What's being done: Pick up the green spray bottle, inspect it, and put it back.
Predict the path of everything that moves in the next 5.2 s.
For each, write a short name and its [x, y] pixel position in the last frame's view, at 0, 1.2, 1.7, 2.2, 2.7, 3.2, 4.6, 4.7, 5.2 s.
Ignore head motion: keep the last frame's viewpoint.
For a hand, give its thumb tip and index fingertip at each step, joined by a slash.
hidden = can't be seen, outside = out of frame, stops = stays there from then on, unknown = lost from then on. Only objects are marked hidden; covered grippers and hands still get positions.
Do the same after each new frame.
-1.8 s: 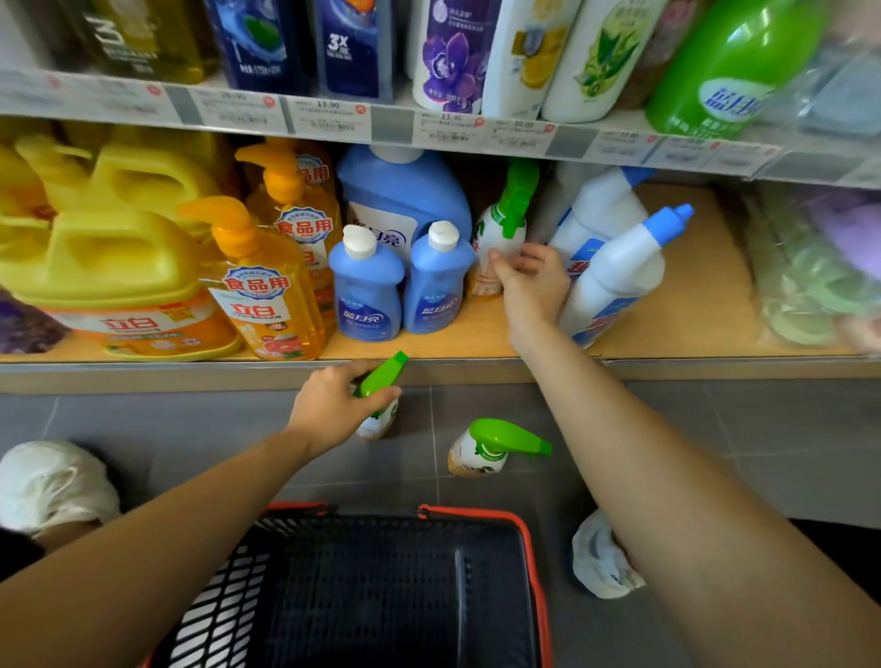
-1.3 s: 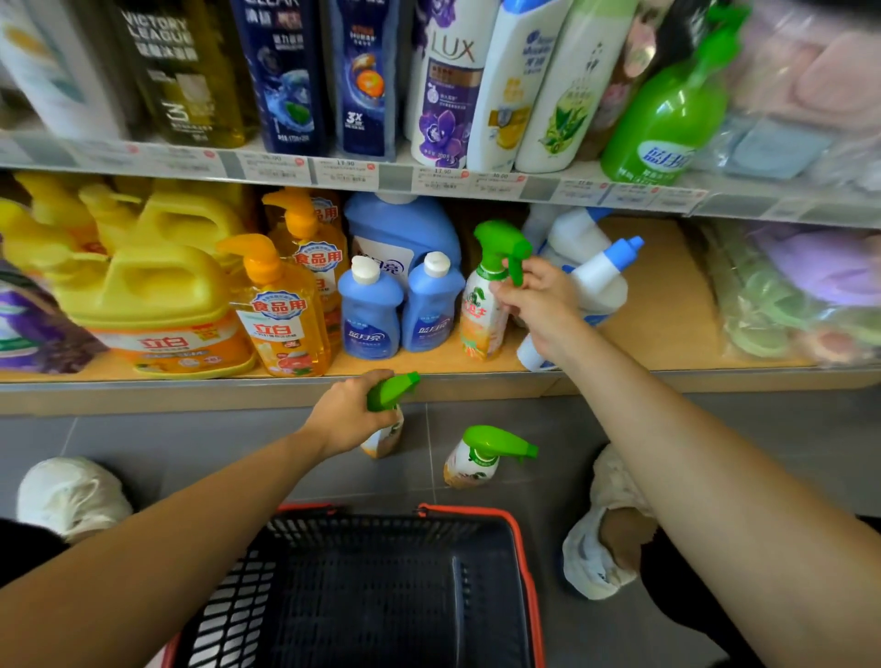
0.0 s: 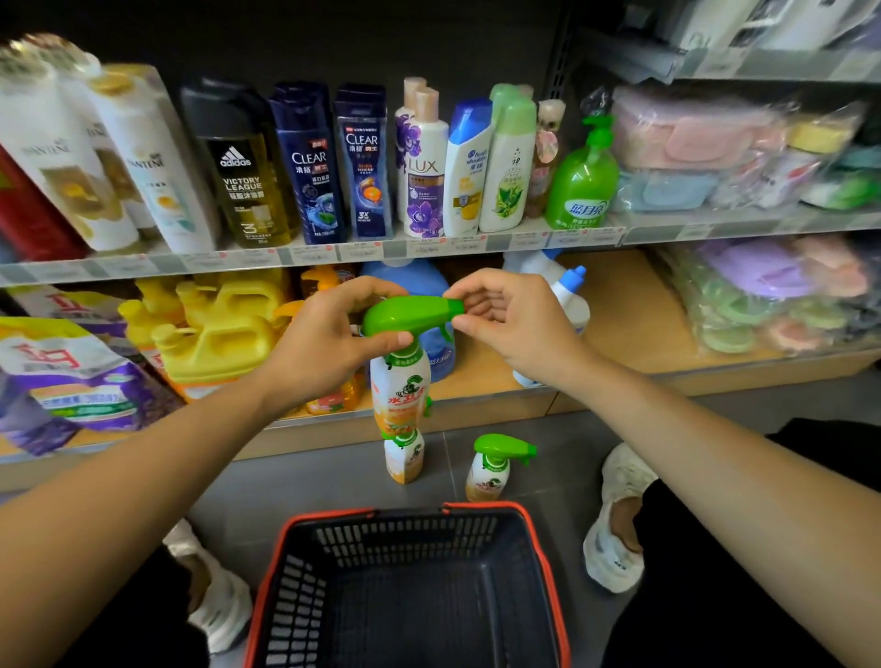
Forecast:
white and orange spray bottle with green trigger: [401, 372] [410, 386] [409, 375] [418, 339] [389, 301] [384, 292] [423, 321] [431, 344] [433, 353]
left hand: [412, 339]/[407, 298] [416, 344]/[413, 302] [413, 333]/[410, 291] [378, 276]/[376, 249] [339, 239]/[340, 229] [339, 230]/[354, 241] [381, 303]/[373, 301] [412, 350]/[415, 297] [437, 392]/[435, 308]
right hand: [456, 324]/[449, 300] [462, 308]/[449, 309] [467, 303]/[452, 296] [451, 383]/[439, 333] [436, 394]/[422, 361] [414, 380]/[421, 338] [460, 307]/[486, 253] [452, 315]/[471, 254] [457, 304]/[458, 276]

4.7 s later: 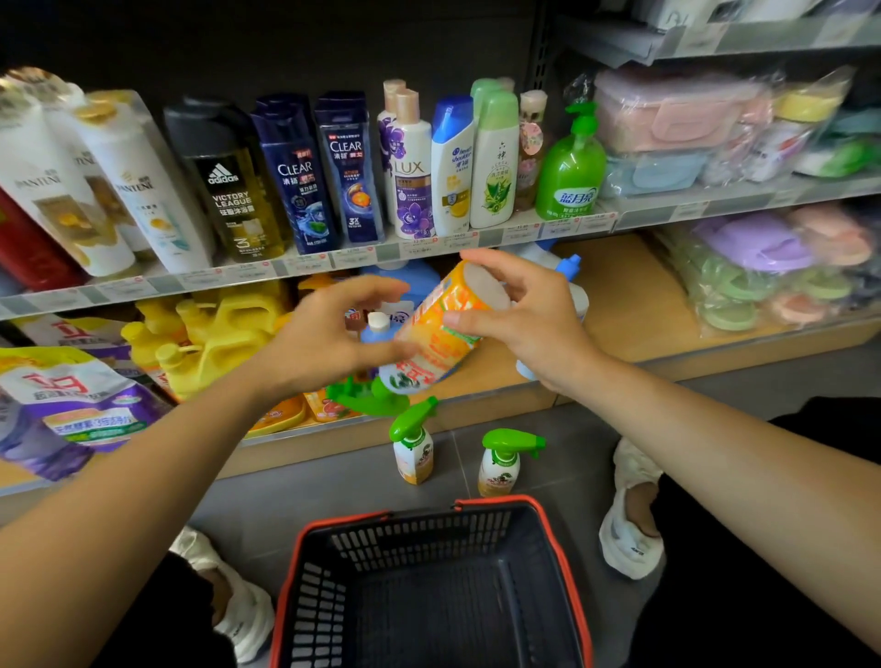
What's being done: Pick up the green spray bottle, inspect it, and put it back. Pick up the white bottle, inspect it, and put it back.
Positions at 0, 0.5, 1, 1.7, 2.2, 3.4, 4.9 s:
white and orange spray bottle with green trigger: [428, 344] [433, 352] [451, 337] [409, 294] [416, 292] [451, 437] [471, 446]
white angled-neck cleaner bottle with blue cap: [567, 303] [567, 303] [567, 303] [567, 303] [567, 303] [567, 303] [494, 298]
left hand: [410, 351]/[409, 298] [437, 391]/[430, 308] [445, 376]/[432, 297] [385, 280]/[386, 267] [390, 323]/[392, 330] [382, 376]/[388, 325] [478, 359]/[463, 321]
right hand: [446, 314]/[461, 252] [450, 302]/[449, 275] [482, 274]/[464, 261] [450, 374]/[443, 336] [494, 311]/[499, 267] [476, 433]/[457, 417] [492, 227]/[493, 235]

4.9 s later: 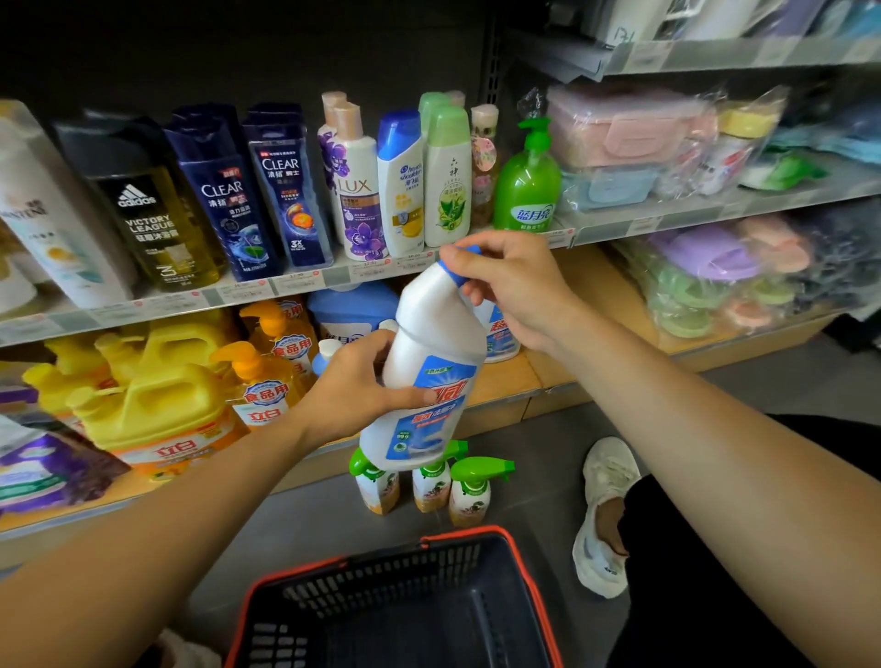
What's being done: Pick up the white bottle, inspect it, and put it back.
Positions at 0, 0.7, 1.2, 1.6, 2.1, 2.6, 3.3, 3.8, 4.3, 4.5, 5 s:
white angled-neck cleaner bottle with blue cap: [427, 369] [406, 385] [398, 384] [407, 390] [392, 347] [360, 310] [369, 411] [391, 363] [409, 373] [401, 362] [365, 351]
left hand: [436, 393]/[419, 350] [405, 414]/[404, 367] [406, 404]/[387, 357] [406, 413]/[412, 371] [388, 369]/[389, 330] [337, 317]/[337, 317] [370, 441]/[366, 375] [362, 397]/[352, 339] [375, 425]/[362, 352] [365, 416]/[349, 338] [356, 400]/[334, 338]
right hand: [444, 252]/[446, 258] [443, 304]/[422, 269] [436, 266]/[436, 285] [439, 280]/[421, 240] [432, 296]/[424, 278] [401, 386]/[409, 333] [393, 412]/[384, 341] [420, 296]/[421, 263] [414, 308]/[431, 298] [441, 300]/[428, 281] [420, 333]/[416, 282]

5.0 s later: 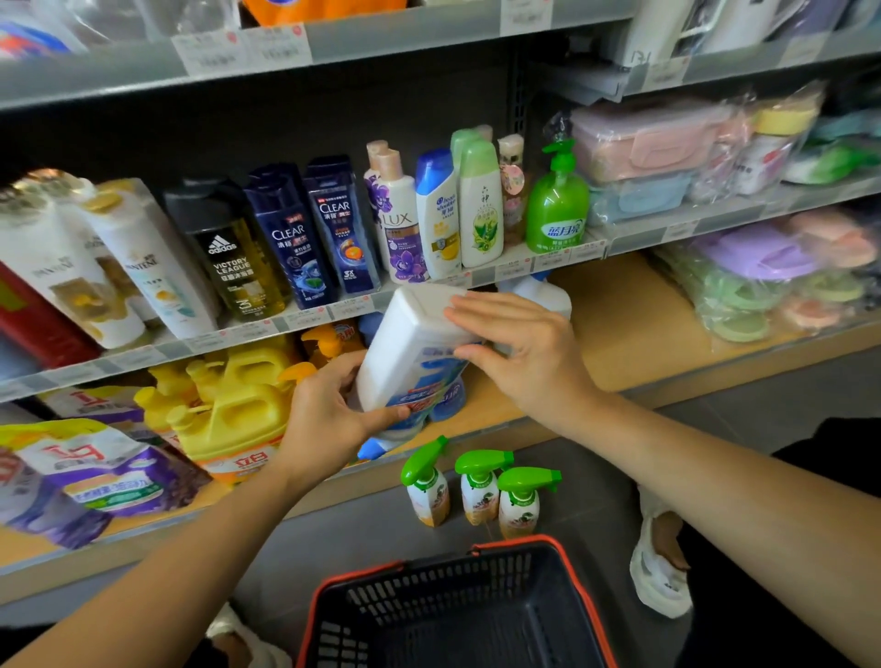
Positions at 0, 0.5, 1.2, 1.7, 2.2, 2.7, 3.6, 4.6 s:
white angled-neck cleaner bottle with blue cap: [413, 361] [412, 356] [426, 368] [395, 343] [445, 336] [582, 362] [557, 468] [556, 471]
white angled-neck cleaner bottle with blue cap: [544, 299] [544, 299] [544, 299] [544, 299] [544, 299] [544, 299] [544, 299] [507, 315]
left hand: [406, 409]/[384, 355] [407, 403]/[387, 347] [403, 406]/[409, 364] [382, 373]/[385, 343] [439, 373]/[439, 364] [502, 406]/[500, 386] [459, 393]/[453, 357] [451, 397]/[455, 364]
right hand: [460, 345]/[455, 300] [446, 343]/[432, 287] [491, 292]/[470, 271] [452, 446]/[436, 406] [519, 413]/[510, 376] [632, 333]/[631, 321] [539, 441]/[540, 429] [507, 362]/[521, 325]

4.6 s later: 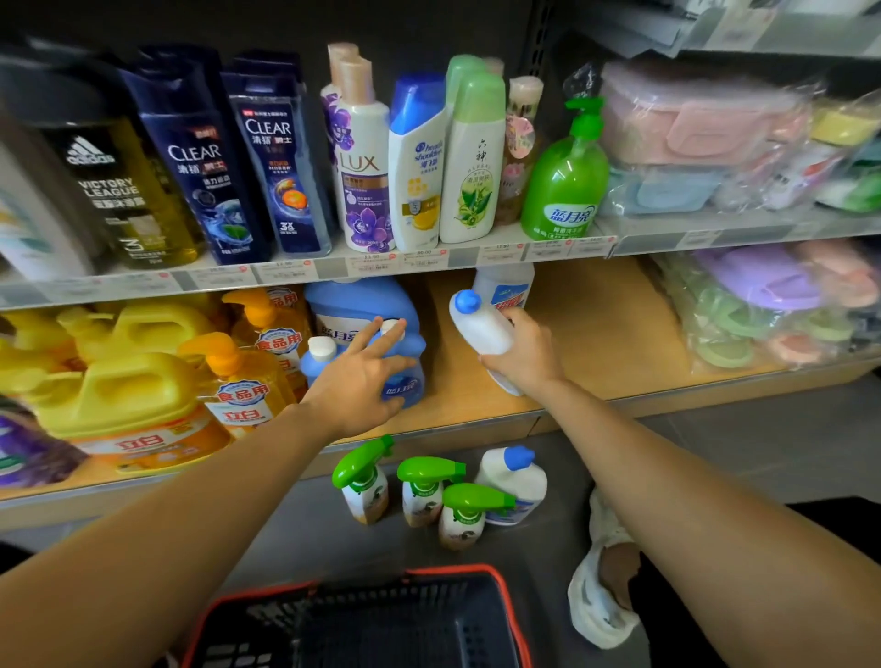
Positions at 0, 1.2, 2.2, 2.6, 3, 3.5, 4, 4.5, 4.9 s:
left hand: [403, 396]/[414, 357] [366, 430]/[341, 341] [391, 464]/[392, 390] [390, 451]/[391, 375] [391, 460]/[396, 385] [352, 390]/[348, 326] [304, 357]/[249, 384] [333, 485]/[347, 395] [317, 462]/[322, 369]
right hand: [475, 361]/[499, 320] [406, 350]/[408, 315] [447, 338]/[434, 283] [472, 290]/[450, 256] [436, 312]/[435, 269] [409, 464]/[401, 390] [404, 437]/[417, 366] [370, 471]/[364, 390] [404, 446]/[393, 332]

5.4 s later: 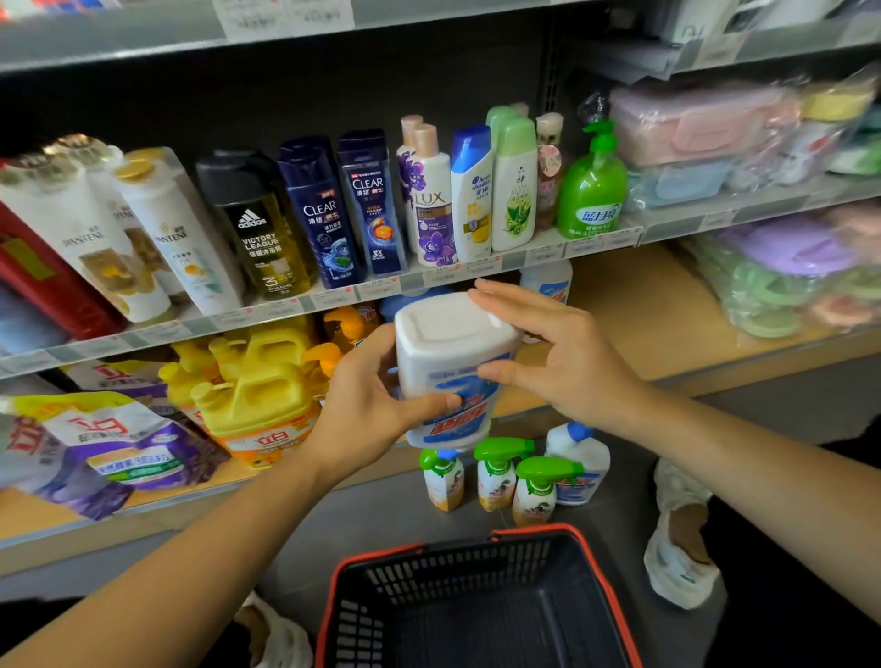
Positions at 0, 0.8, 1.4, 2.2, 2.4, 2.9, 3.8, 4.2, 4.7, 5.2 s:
white angled-neck cleaner bottle with blue cap: [452, 369] [452, 358] [445, 364] [467, 374] [464, 372] [447, 338] [459, 434] [467, 496] [461, 519] [472, 510]
left hand: [453, 396]/[433, 323] [448, 388]/[427, 314] [459, 395]/[440, 317] [475, 408]/[458, 330] [467, 400]/[453, 328] [442, 339]/[422, 293] [410, 523]/[410, 497] [407, 490]/[411, 475] [410, 435]/[411, 425] [462, 364]/[459, 317]
right hand: [484, 373]/[474, 292] [510, 308]/[497, 294] [466, 369]/[431, 336] [482, 328]/[484, 316] [508, 315]/[496, 293] [498, 450]/[486, 411] [504, 398]/[503, 380] [459, 481]/[475, 455] [461, 532]/[467, 518] [541, 347]/[546, 333]

